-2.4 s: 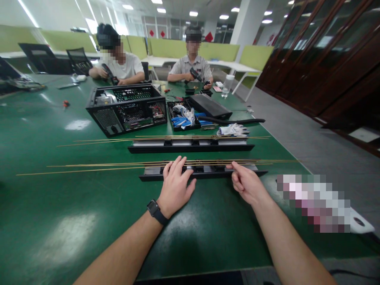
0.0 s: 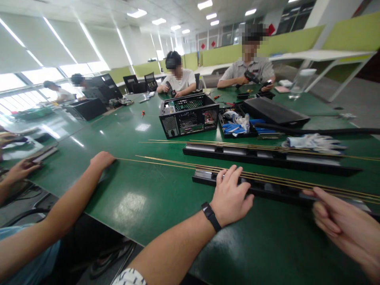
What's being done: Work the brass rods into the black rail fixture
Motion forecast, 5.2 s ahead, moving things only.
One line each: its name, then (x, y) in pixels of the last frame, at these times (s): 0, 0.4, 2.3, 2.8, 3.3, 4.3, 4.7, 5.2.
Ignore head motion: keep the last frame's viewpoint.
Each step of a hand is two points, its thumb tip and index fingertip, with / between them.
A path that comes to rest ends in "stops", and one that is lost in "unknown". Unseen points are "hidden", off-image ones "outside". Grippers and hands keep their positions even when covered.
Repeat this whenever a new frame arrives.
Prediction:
right hand: (311, 189)/(309, 194) (310, 188)/(313, 196) (331, 188)/(332, 196) (339, 187)/(335, 196) (337, 188)/(334, 195) (333, 187)/(333, 196) (327, 188)/(319, 194) (318, 186)/(305, 194)

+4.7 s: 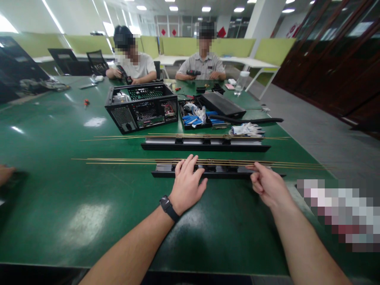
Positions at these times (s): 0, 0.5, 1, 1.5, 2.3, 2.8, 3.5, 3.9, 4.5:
bunch of thin brass rods: (202, 162) (203, 162) (199, 163) (200, 163) (204, 163) (207, 163) stops
right hand: (253, 162)/(249, 167) (248, 161)/(241, 169) (243, 163)/(238, 169) (251, 162)/(249, 167) (258, 162)/(257, 168) (260, 161)/(260, 167) (258, 161)/(258, 167) stops

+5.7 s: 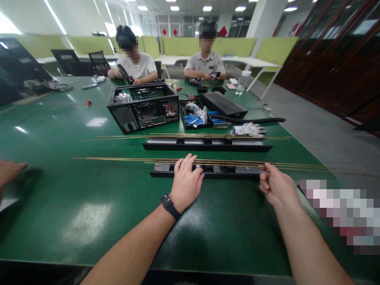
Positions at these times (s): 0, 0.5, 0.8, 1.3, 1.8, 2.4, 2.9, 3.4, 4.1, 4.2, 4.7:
right hand: (264, 162)/(261, 167) (262, 161)/(261, 167) (265, 161)/(264, 168) (262, 160)/(262, 168) (264, 161)/(265, 168) (264, 162)/(264, 168) (257, 161)/(257, 169) (253, 163)/(251, 167) (248, 164)/(246, 169) (249, 164)/(246, 169) (254, 162)/(252, 168)

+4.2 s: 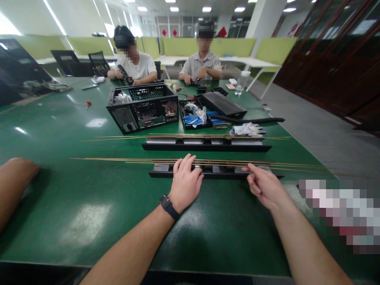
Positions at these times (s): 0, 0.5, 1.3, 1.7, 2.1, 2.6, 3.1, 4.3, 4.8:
bunch of thin brass rods: (208, 162) (207, 162) (205, 162) (202, 163) (201, 162) (199, 163) (198, 163) (191, 163) (191, 162)

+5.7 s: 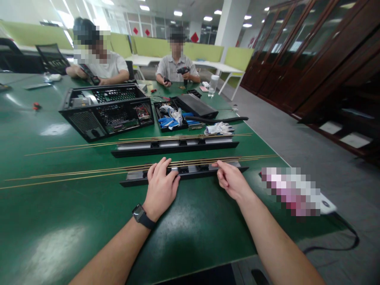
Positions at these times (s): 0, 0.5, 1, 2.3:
bunch of thin brass rods: (165, 165) (167, 166) (171, 166) (176, 165)
right hand: (217, 160)/(214, 164) (217, 161)/(213, 165) (217, 161)/(214, 165) (218, 159)/(222, 165)

